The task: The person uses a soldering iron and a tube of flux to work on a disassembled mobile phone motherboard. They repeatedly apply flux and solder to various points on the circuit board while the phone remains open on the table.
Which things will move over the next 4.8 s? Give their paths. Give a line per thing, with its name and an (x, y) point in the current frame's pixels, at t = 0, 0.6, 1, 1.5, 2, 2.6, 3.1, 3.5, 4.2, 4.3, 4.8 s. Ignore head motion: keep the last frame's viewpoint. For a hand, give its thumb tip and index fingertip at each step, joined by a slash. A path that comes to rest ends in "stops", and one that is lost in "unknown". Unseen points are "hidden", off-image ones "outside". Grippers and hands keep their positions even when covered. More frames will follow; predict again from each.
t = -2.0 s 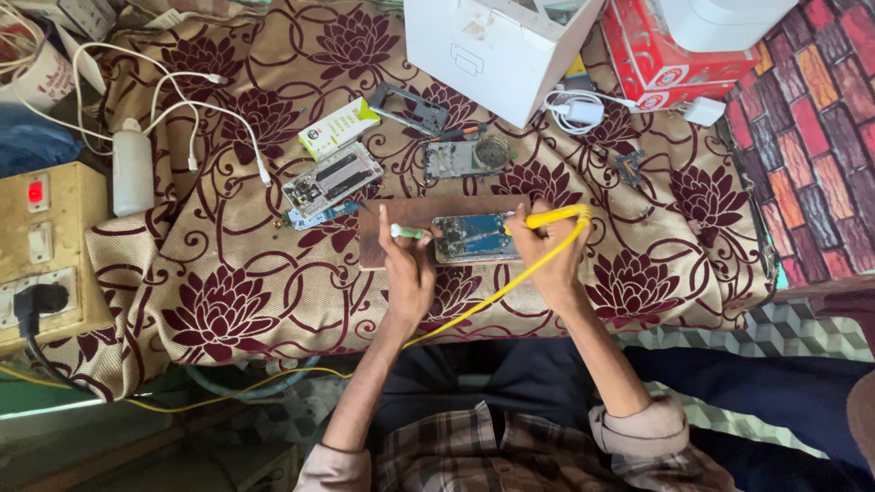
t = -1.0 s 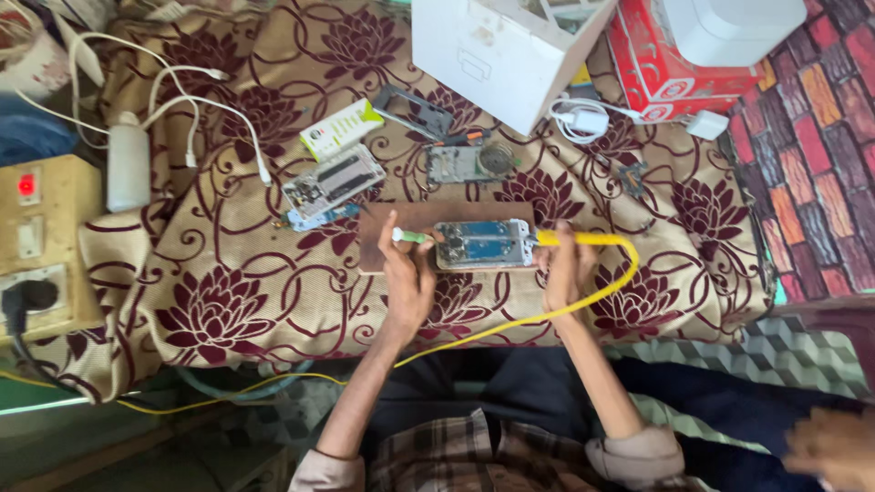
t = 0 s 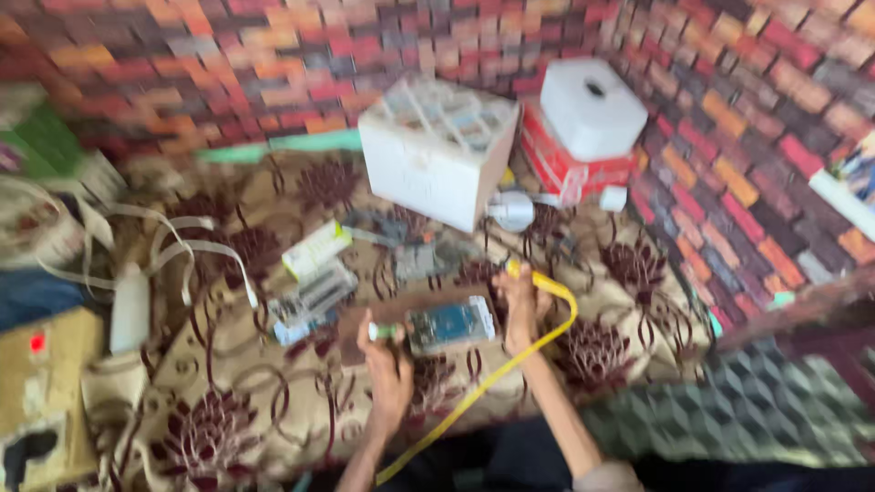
yellow soldering iron: (521, 272) (502, 270) (497, 268) (501, 271) (515, 283) (508, 339) (509, 338) (509, 328) (507, 336) stops
right hand: (527, 269)/(514, 271) (508, 261)/(503, 265) (500, 260)/(495, 267) (506, 261)/(498, 270) (528, 279)/(513, 292) (523, 331)/(510, 330) (522, 329)/(510, 332) (522, 327)/(508, 337) (522, 330)/(509, 333) (521, 327)/(508, 331) (515, 332)/(507, 337)

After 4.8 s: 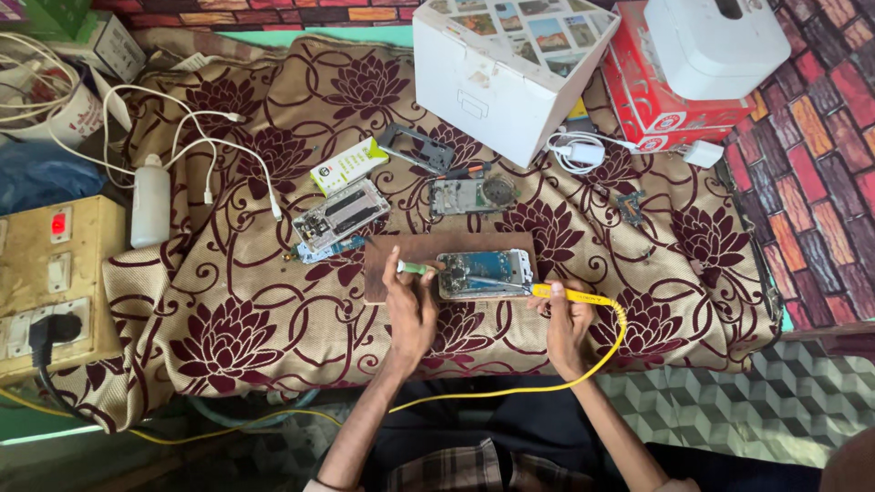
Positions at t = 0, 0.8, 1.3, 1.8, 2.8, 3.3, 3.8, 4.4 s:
yellow soldering iron: (541, 290) (544, 265) (536, 282) stops
left hand: (423, 275)/(392, 248) (425, 274)/(397, 245) (422, 276)/(395, 248) (422, 278)/(395, 249) (422, 280)/(394, 250) (424, 280)/(420, 257) (424, 278)/(425, 261) (424, 282)/(407, 251)
right hand: (557, 285)/(546, 288) (548, 253)/(541, 273) (554, 274)/(541, 284) (564, 281)/(550, 285) (563, 277)/(544, 285) (558, 279)/(548, 287) (559, 279)/(548, 284) (558, 272)/(550, 284)

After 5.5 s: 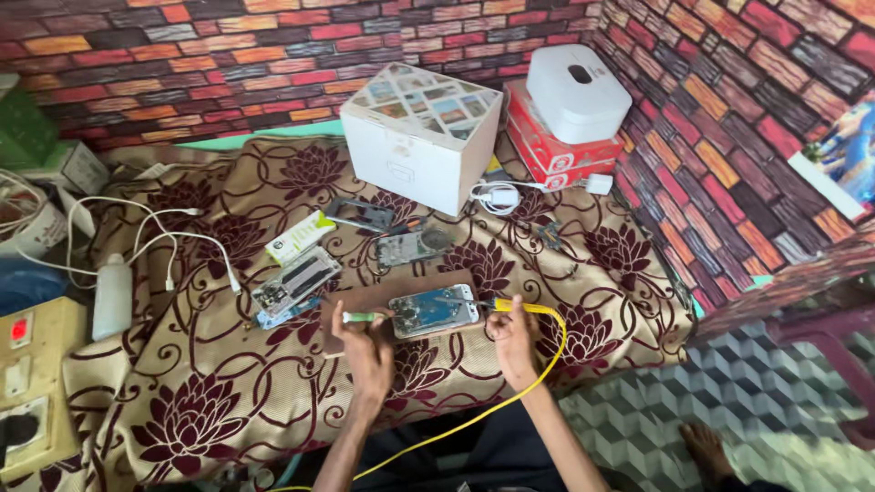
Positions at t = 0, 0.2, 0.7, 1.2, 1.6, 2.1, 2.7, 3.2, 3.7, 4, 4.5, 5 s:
yellow soldering iron: (503, 305) (506, 303) (507, 302) (510, 305) (510, 305) (516, 306) (506, 283) (481, 246) (467, 245) (466, 247) (488, 258) (485, 258)
left hand: (376, 328)/(360, 307) (374, 333)/(360, 308) (373, 337)/(367, 315) (370, 320)/(338, 303) (374, 327)/(375, 308) (389, 324)/(392, 306) (381, 326)/(372, 303) (375, 321)/(354, 298) (379, 324)/(364, 303) (379, 325)/(367, 304) (379, 327)/(361, 305) (373, 320)/(373, 311)
right hand: (518, 298)/(508, 307) (521, 300)/(511, 310) (522, 298)/(509, 308) (527, 297)/(514, 309) (528, 299)/(512, 309) (530, 298)/(517, 307) (521, 281)/(511, 288) (486, 246)/(480, 247) (468, 244)/(466, 243) (468, 244)/(465, 247) (501, 258)/(490, 263) (500, 257)/(482, 260)

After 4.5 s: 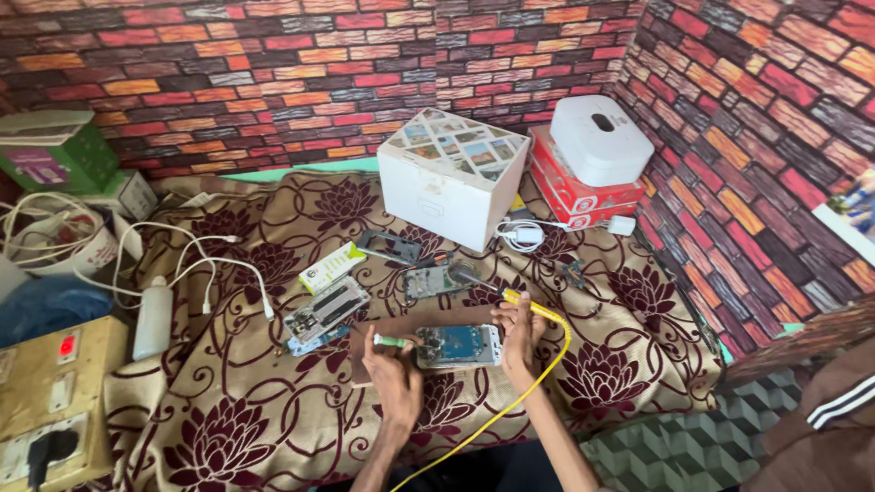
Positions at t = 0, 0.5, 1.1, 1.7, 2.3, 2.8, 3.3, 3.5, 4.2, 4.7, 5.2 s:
yellow soldering iron: (513, 297) (511, 297) (501, 282) (501, 285) (494, 287) (497, 283) (503, 280) (502, 283) (502, 286) (500, 287) (527, 322)
left hand: (406, 361)/(390, 337) (400, 353)/(401, 344) (411, 359)/(409, 349) (415, 363)/(400, 355) (403, 359)/(389, 347) (404, 356)/(395, 342) (408, 360)/(407, 343) (408, 359)/(404, 342) (407, 353)/(389, 341) (406, 358)/(382, 339) (407, 359)/(388, 347)
right hand: (526, 297)/(514, 301) (527, 296)/(508, 299) (502, 281)/(500, 279) (501, 283)/(498, 285) (495, 282)/(491, 283) (501, 281)/(497, 282) (508, 278)/(502, 279) (506, 280)/(502, 281) (504, 282)/(500, 283) (509, 281)/(500, 285) (549, 315)/(530, 325)

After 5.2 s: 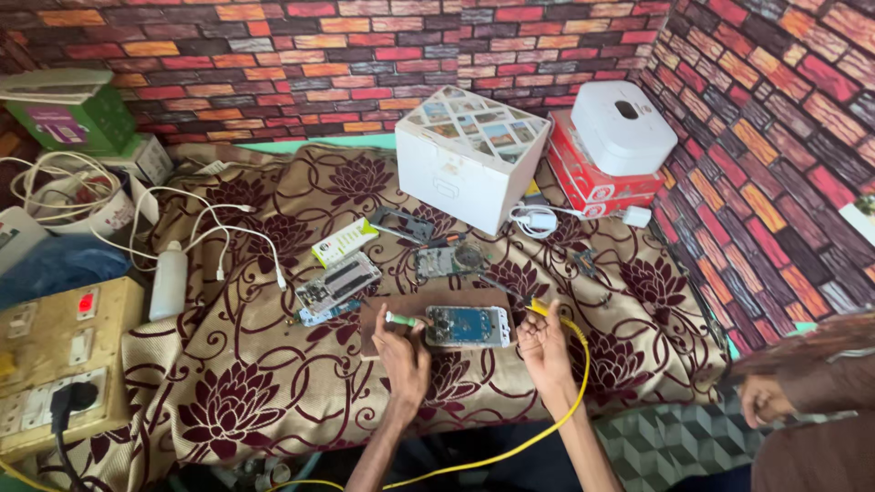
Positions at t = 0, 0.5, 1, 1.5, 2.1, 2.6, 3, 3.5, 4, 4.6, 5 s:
yellow soldering iron: (537, 307) (560, 339) (573, 337) (582, 365) (576, 361) (554, 366) (538, 341) (524, 339) stops
green screwdriver with white cap: (405, 320) (403, 323) (406, 329) (408, 338) (451, 335) (401, 324) (406, 328) (410, 327) (410, 324) (403, 330) (403, 329)
left hand: (417, 335)/(400, 322) (416, 333)/(423, 322) (416, 340)/(391, 320) (424, 340)/(396, 319) (450, 346)/(443, 329) (415, 327)/(392, 316) (417, 337)/(421, 329) (416, 339)/(424, 330) (416, 343)/(420, 327) (414, 349)/(419, 338) (414, 341)/(424, 336)
right hand: (559, 302)/(540, 310) (585, 342)/(563, 342) (601, 354)/(580, 336) (604, 367)/(587, 363) (604, 367)/(578, 365) (578, 360)/(560, 368) (560, 336)/(538, 338) (544, 336)/(530, 337) (534, 334)/(524, 336) (532, 337)/(525, 343) (536, 329)/(529, 334)

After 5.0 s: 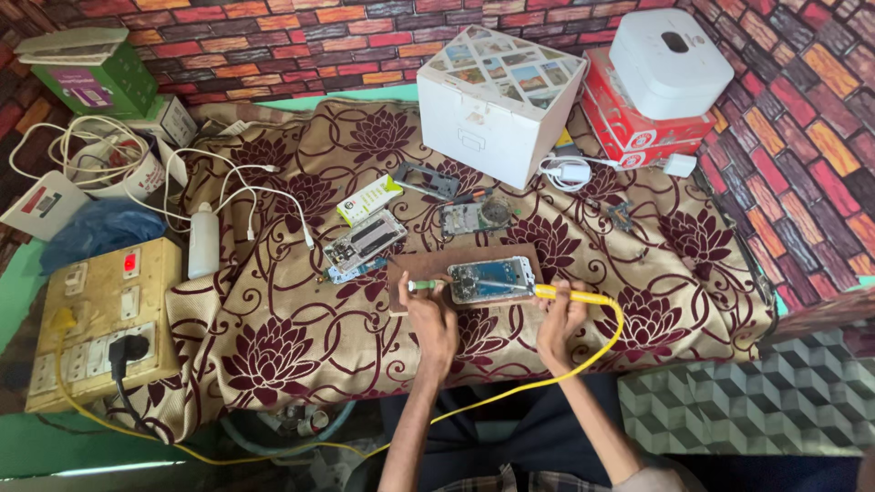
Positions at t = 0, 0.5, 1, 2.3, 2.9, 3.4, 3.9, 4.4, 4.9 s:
yellow soldering iron: (544, 291) (544, 293) (532, 270) (550, 282) (542, 284) (545, 286) (553, 291) (546, 283) (545, 287)
green screwdriver with white cap: (425, 284) (425, 286) (427, 281) (423, 288) (418, 287) (430, 293) (444, 299) (459, 306) (430, 275)
left hand: (436, 296)/(446, 291) (437, 296)/(443, 283) (439, 297)/(423, 278) (435, 297)/(425, 281) (434, 293)/(414, 282) (596, 443)/(600, 440) outside/(708, 488) (473, 305)/(472, 289) (440, 280)/(423, 269)
right hand: (563, 282)/(554, 287) (560, 285)/(552, 292) (532, 262)/(538, 275) (569, 271)/(553, 277) (559, 275)/(550, 281) (563, 276)/(551, 285) (573, 280)/(561, 285) (567, 273)/(553, 276) (568, 275)/(554, 279)

